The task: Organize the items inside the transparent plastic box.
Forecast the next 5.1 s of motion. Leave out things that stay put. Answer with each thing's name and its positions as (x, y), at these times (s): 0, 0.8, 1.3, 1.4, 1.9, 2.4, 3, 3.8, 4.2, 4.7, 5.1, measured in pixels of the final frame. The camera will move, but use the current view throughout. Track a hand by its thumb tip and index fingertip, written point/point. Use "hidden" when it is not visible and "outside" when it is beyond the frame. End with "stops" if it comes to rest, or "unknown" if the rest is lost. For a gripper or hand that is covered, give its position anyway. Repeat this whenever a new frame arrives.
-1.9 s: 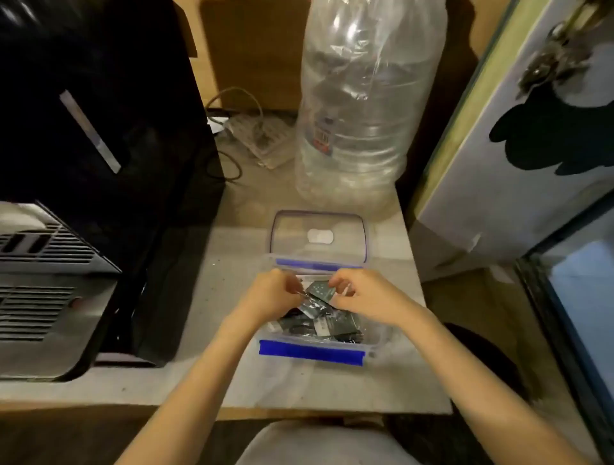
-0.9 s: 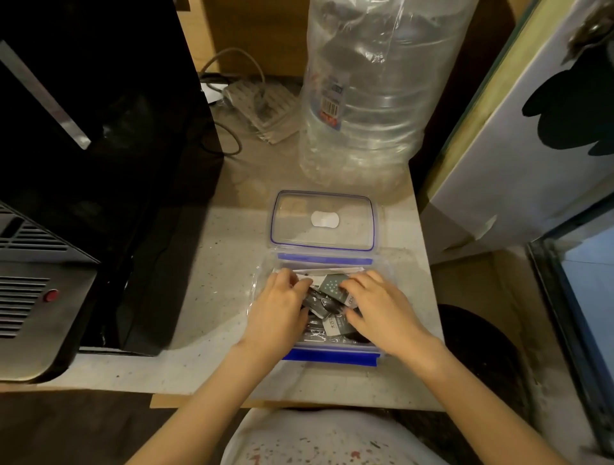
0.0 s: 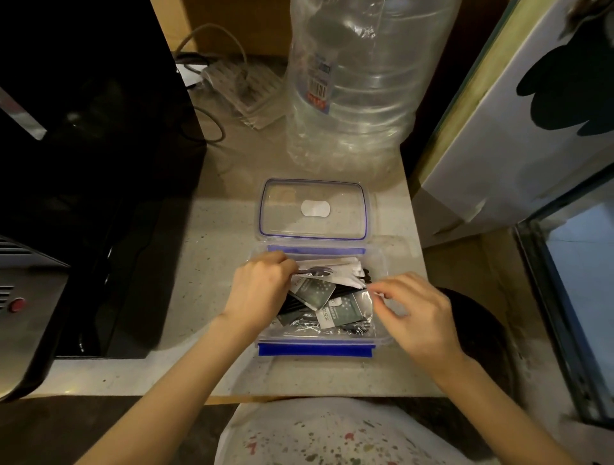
green and white sachet: (313, 291) (320, 295) (316, 291) (315, 292) (318, 277) (350, 274) (344, 302) (352, 307) stops
green and white sachet: (343, 310) (332, 312) (327, 309) stops
black plastic spoons in clear wrappers: (312, 274) (319, 277) (315, 270) (314, 271) (299, 269) (312, 325) (315, 323) (307, 318) (320, 320) stops
left hand: (283, 283)/(288, 278) (300, 327)/(304, 311) (294, 286)/(293, 285) (292, 282)/(294, 284) (285, 291)/(291, 284) (302, 320)/(309, 317) (295, 304)/(296, 309) (290, 297)/(281, 298) (296, 296)/(285, 293) (298, 297)/(289, 302) (300, 292)/(295, 296)
right hand: (371, 294)/(367, 287) (336, 312)/(329, 308) (326, 292)/(324, 282) (318, 301)/(320, 284) (321, 301)/(322, 298) (369, 275)/(365, 273) (349, 312)/(354, 319) (325, 325)/(323, 319) (316, 279)/(312, 275) (364, 292)/(360, 290) (363, 310)/(357, 315)

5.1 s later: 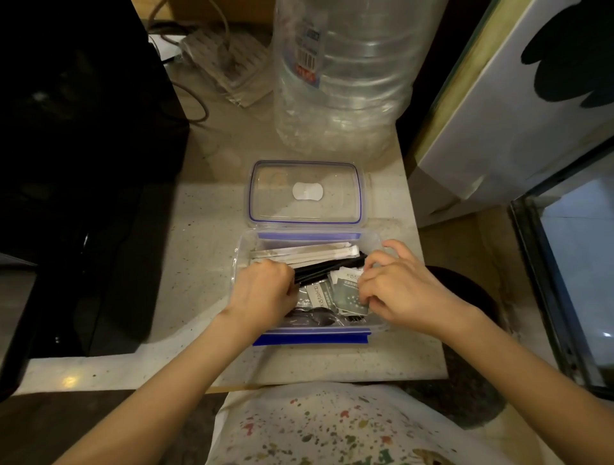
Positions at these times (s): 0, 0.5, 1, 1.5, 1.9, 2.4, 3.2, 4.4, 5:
green and white sachet: (349, 292) (350, 293) (357, 294) (350, 295) (349, 294) (352, 292) (357, 296) hidden (343, 305)
green and white sachet: (319, 295) (319, 295) (319, 295) (319, 295) (324, 287) (328, 289) (353, 272) hidden hidden
left hand: (294, 280)/(289, 284) (307, 268)/(308, 271) (343, 300)/(348, 300) (318, 288)/(302, 294) (331, 288)/(316, 294) (316, 278)/(311, 287) (347, 264)/(346, 266) (295, 310)/(307, 304) (297, 307)/(307, 298)
right hand: (358, 296)/(353, 302) (347, 299)/(335, 275) (373, 266)/(366, 259) (342, 301)/(334, 278) (344, 295)/(337, 276) (345, 296)/(339, 275) (349, 272)/(339, 254) (319, 298)/(320, 298) (325, 293)/(318, 291)

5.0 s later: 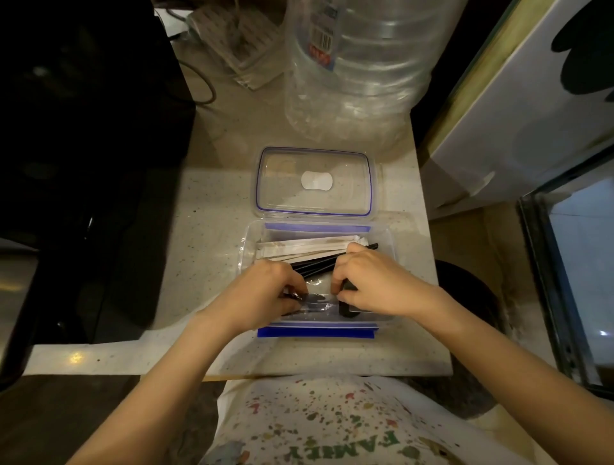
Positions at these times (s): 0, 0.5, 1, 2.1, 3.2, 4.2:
green and white sachet: (349, 299) hidden hidden (358, 293) hidden (362, 297)
black plastic spoons in clear wrappers: (312, 302) (312, 288) (318, 291) (324, 309) (323, 308) hidden
left hand: (303, 300)/(313, 291) (299, 290)/(304, 287) (311, 294)/(312, 291) (323, 300)/(316, 300) (319, 300)/(319, 284) (347, 303)/(340, 303)
right hand: (332, 286)/(324, 285) (325, 295)/(321, 290) (321, 288)/(322, 293) (360, 280)/(356, 273) (338, 274)/(340, 253) (365, 276)/(359, 278)

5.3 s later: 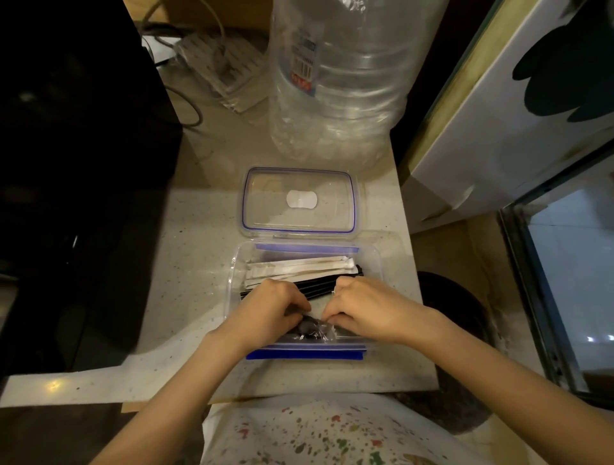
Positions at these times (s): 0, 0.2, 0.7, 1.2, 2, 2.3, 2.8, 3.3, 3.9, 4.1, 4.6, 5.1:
bundle of black straws: (309, 288) (308, 288) (303, 300) stops
black plastic spoons in clear wrappers: (311, 329) (297, 326) stops
left hand: (304, 312)/(316, 306) (299, 300)/(306, 284) (289, 296)/(296, 293) (280, 291)/(285, 287) (272, 286)/(282, 278) (269, 283)/(280, 272) (274, 285)/(279, 283) (262, 294)/(271, 292) (264, 317)/(276, 293) (276, 296)/(281, 276) (262, 311)/(271, 290) (266, 311)/(272, 294)
right hand: (323, 318)/(316, 320) (327, 295)/(316, 286) (312, 285)/(310, 282) (300, 277)/(301, 261) (311, 282)/(307, 281) (322, 288)/(320, 291) (340, 289)/(326, 285) (379, 258)/(353, 246) (329, 279)/(327, 275) (326, 269)/(323, 260) (329, 267)/(323, 258) (347, 268)/(337, 256)

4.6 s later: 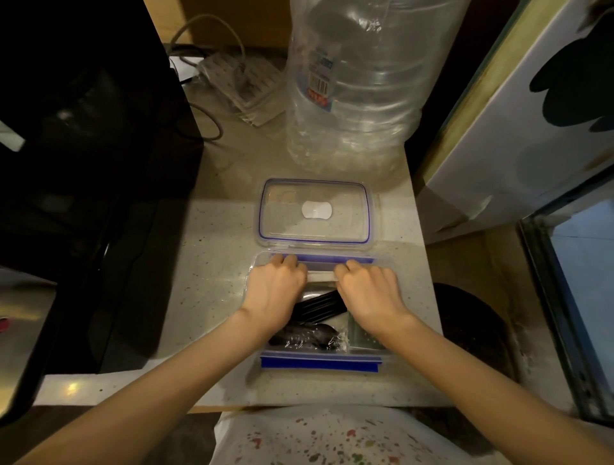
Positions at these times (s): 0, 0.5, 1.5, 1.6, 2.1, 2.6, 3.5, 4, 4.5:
bundle of black straws: (318, 307) (318, 307) (315, 310) (315, 311) (324, 311) (331, 302) (334, 295) (334, 298) (309, 311)
bundle of white paper-wrapped stirrers: (320, 277) (322, 280) (344, 274) (345, 273) (312, 277) stops
left hand: (277, 320)/(286, 299) (280, 320)/(287, 303) (306, 296)/(309, 291) (294, 301)/(306, 293) (324, 279)/(319, 274) (315, 275)/(320, 271) (322, 296)/(321, 291) (326, 296)/(328, 289) (301, 312)/(297, 304)
right hand: (344, 277)/(338, 268) (362, 278)/(352, 266) (342, 321)/(326, 308) (337, 317)/(322, 304) (341, 313)/(332, 295) (382, 323)/(369, 312) (339, 303)/(354, 293) (337, 290)/(346, 287) (316, 307)/(320, 296)

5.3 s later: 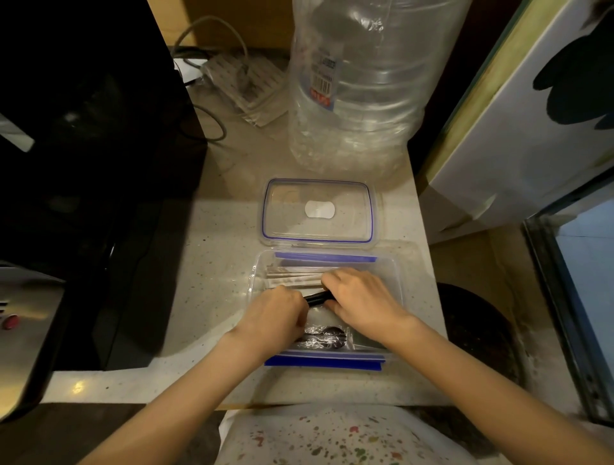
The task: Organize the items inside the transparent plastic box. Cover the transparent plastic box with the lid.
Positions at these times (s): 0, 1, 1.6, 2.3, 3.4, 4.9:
clear plastic lid with blue seal: (319, 210) (319, 210) (319, 210) (326, 180) (326, 290) (329, 296)
left hand: (299, 315)/(301, 319) (284, 255)/(285, 237) (278, 203)/(269, 200) (254, 181)/(246, 171) (260, 302)/(256, 281) (309, 370)/(313, 318)
right hand: (323, 297)/(323, 285) (370, 263)/(364, 248) (384, 213)/(380, 221) (396, 191)/(392, 186) (391, 291)/(398, 265) (342, 377)/(332, 321)

